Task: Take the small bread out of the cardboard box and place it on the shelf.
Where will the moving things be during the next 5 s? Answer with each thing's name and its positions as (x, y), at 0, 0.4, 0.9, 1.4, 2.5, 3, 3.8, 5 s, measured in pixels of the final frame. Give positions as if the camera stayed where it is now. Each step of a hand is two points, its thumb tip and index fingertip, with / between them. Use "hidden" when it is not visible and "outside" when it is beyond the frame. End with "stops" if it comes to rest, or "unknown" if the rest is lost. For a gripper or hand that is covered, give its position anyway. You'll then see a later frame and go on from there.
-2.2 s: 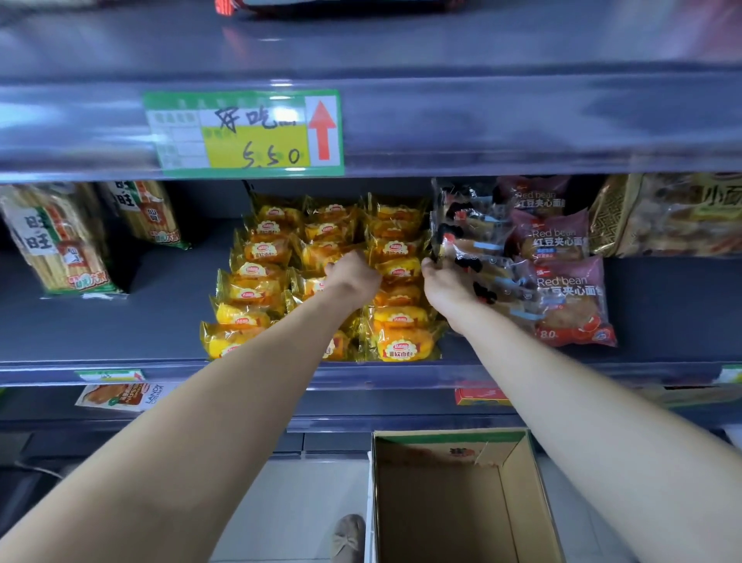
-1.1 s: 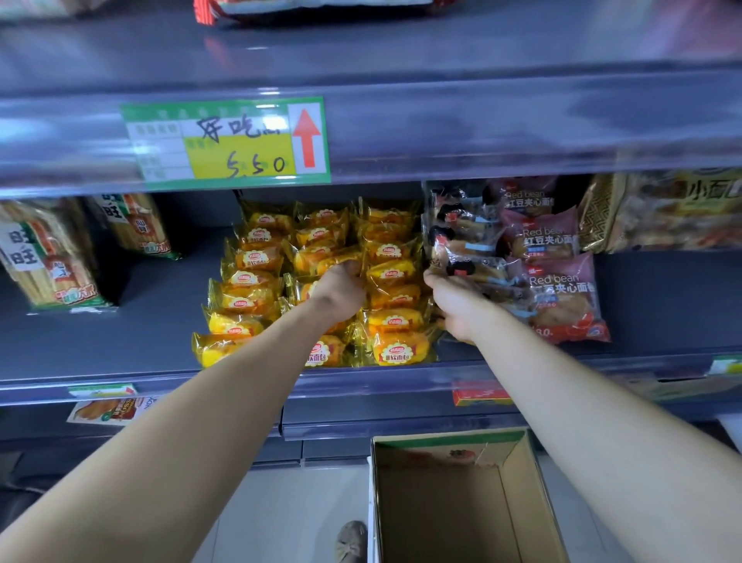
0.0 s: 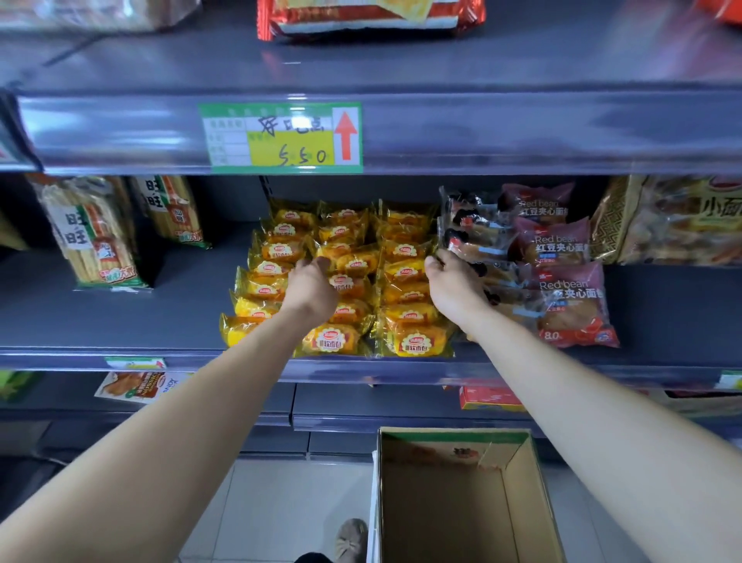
yellow wrapped small bread: (355, 263) (348, 262) (341, 266) (336, 268) stops
left hand: (324, 285)/(324, 258) (300, 271)/(314, 271) (316, 242)/(325, 247) (313, 242)/(326, 239) (329, 233)/(333, 236) (301, 235)/(316, 230) (313, 350)/(331, 273) (323, 339)/(312, 275)
right hand: (431, 250)/(437, 245) (362, 255)/(365, 262) (367, 241)/(368, 244) (370, 244)/(371, 238) (360, 224)/(367, 222) (371, 223)/(374, 219) (372, 271)/(366, 263) (353, 289)/(347, 284)

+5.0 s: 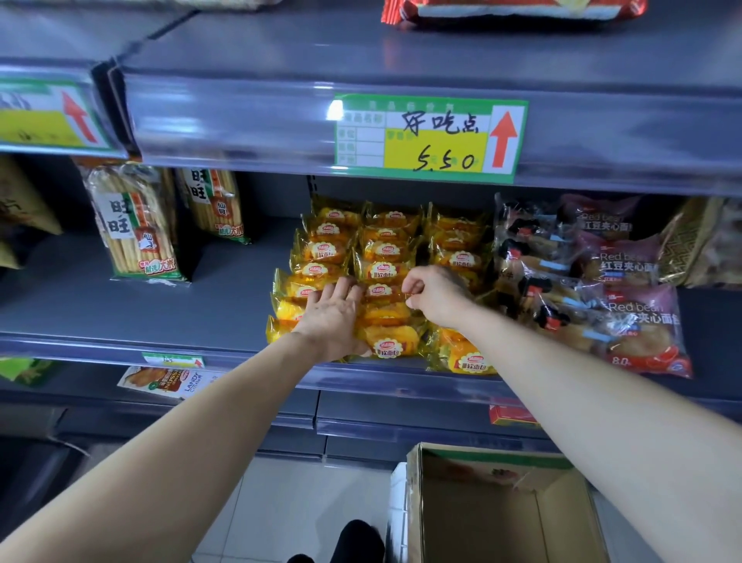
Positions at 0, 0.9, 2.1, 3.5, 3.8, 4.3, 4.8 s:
yellow wrapped small bread: (291, 311) (303, 320) (312, 318) (307, 313) (308, 314) (304, 310) (298, 311)
left hand: (373, 348)/(363, 279) (293, 324)/(270, 288) (290, 266)/(301, 259) (277, 301)/(278, 296) (282, 312)/(279, 299) (286, 310)/(279, 310) (279, 280)/(275, 284)
right hand: (407, 298)/(401, 292) (370, 297)/(366, 293) (344, 259)/(343, 256) (341, 286)/(338, 279) (343, 298)/(345, 302) (337, 293)/(334, 292) (344, 284)/(350, 285)

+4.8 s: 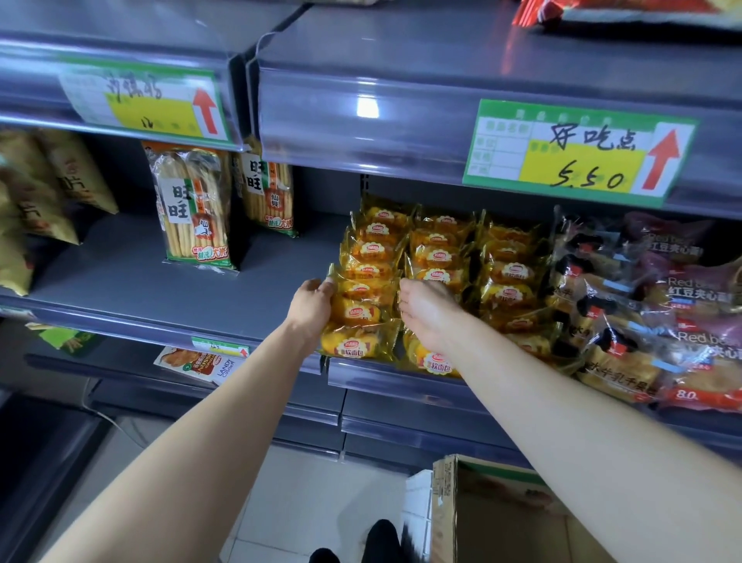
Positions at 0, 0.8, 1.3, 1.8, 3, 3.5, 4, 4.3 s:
left hand: (332, 278)/(324, 281) (426, 320)/(437, 307) (441, 340)/(418, 269) (422, 356)/(428, 291) (525, 366)/(510, 278) (541, 335)/(507, 270) (532, 332)/(514, 275) (607, 346)/(581, 296)
right hand: (398, 287)/(401, 288) (494, 297)/(484, 301) (486, 289)/(486, 295) (483, 291)/(482, 296) (553, 290)/(552, 302) (555, 285)/(548, 301) (586, 289)/(573, 294) (694, 308)/(661, 315)

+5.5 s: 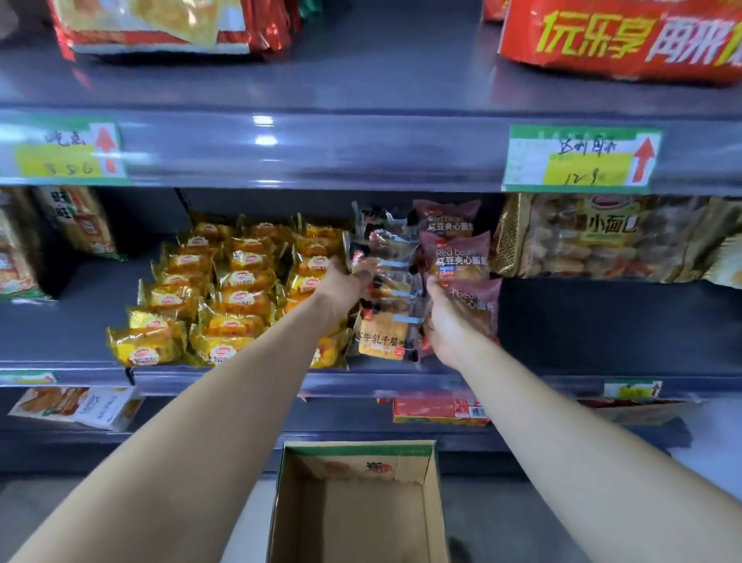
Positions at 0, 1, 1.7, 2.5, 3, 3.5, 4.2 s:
pink red bean bread packet: (475, 308) (475, 308) (475, 308) (475, 308) (470, 322) (477, 298) (473, 295)
left hand: (372, 270)/(348, 263) (376, 233)/(376, 247) (352, 231)/(380, 245) (356, 263)/(370, 277) (445, 269)/(440, 270) (475, 274)/(449, 282) (459, 229)/(441, 259)
right hand: (425, 271)/(413, 288) (423, 227)/(408, 254) (425, 229)/(406, 251) (424, 245)/(419, 264) (502, 261)/(494, 270) (507, 276)/(495, 282) (515, 244)/(476, 270)

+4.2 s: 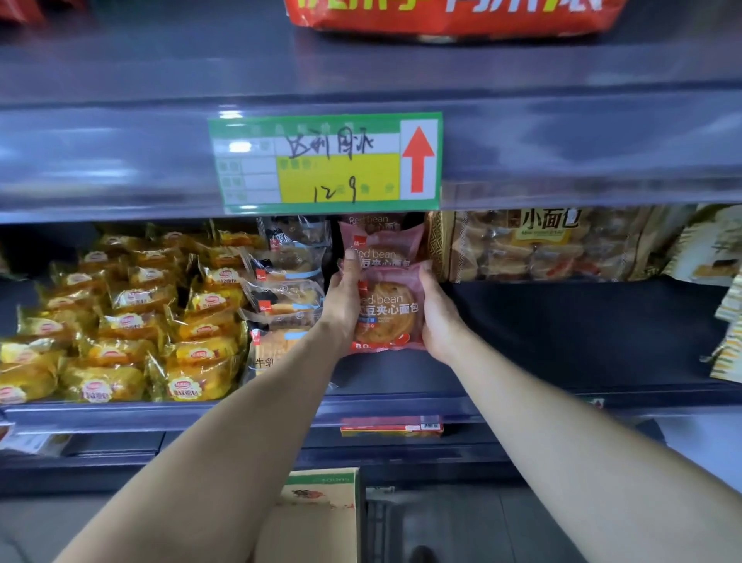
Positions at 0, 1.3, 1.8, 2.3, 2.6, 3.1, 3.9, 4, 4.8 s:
clear milk toast packet: (278, 346) (278, 346) (278, 346) (278, 346) (278, 346) (252, 366) (53, 490) (53, 490) hidden
left hand: (352, 237)/(356, 268) (332, 219)/(369, 242) (362, 236)/(370, 258) (266, 221)/(288, 251) (222, 305)/(237, 316) (225, 312)/(250, 322) (271, 349)/(280, 364) (304, 355)/(302, 374) outside
right hand: (423, 251)/(399, 278) (423, 242)/(398, 275) (416, 258)/(393, 282) (399, 253)/(397, 258) (315, 313)/(320, 329) (300, 309)/(309, 323) (365, 325)/(364, 338) (411, 337)/(404, 343) outside

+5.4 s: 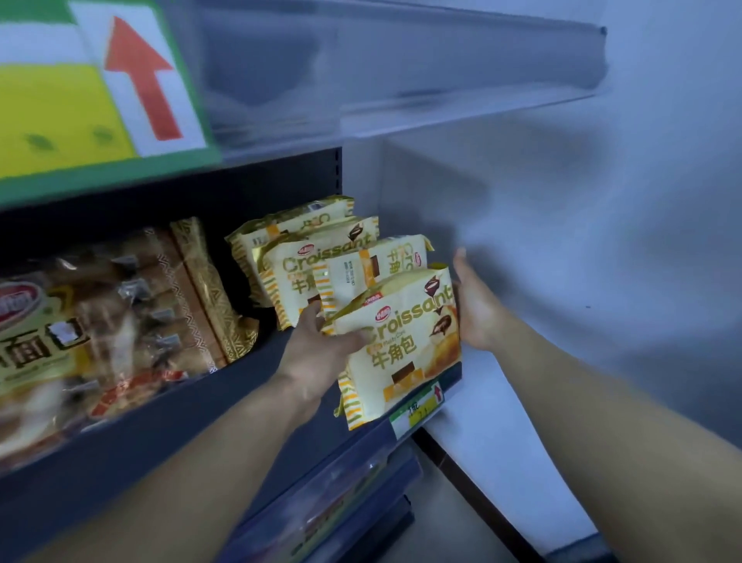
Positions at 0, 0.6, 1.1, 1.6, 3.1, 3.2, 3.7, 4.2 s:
cream croissant packet: (400, 345) (392, 344) (393, 345) (388, 342) (393, 344) (385, 360) stops
left hand: (373, 330)/(324, 296) (367, 321)/(304, 291) (339, 368)/(334, 331) (341, 362)/(326, 305) (272, 345)/(278, 341) (245, 373)/(262, 363) unknown
right hand: (457, 249)/(410, 287) (439, 252)/(411, 291) (460, 274)/(424, 302) (439, 258)/(403, 291) (464, 274)/(446, 286) (429, 281)/(412, 278) unknown

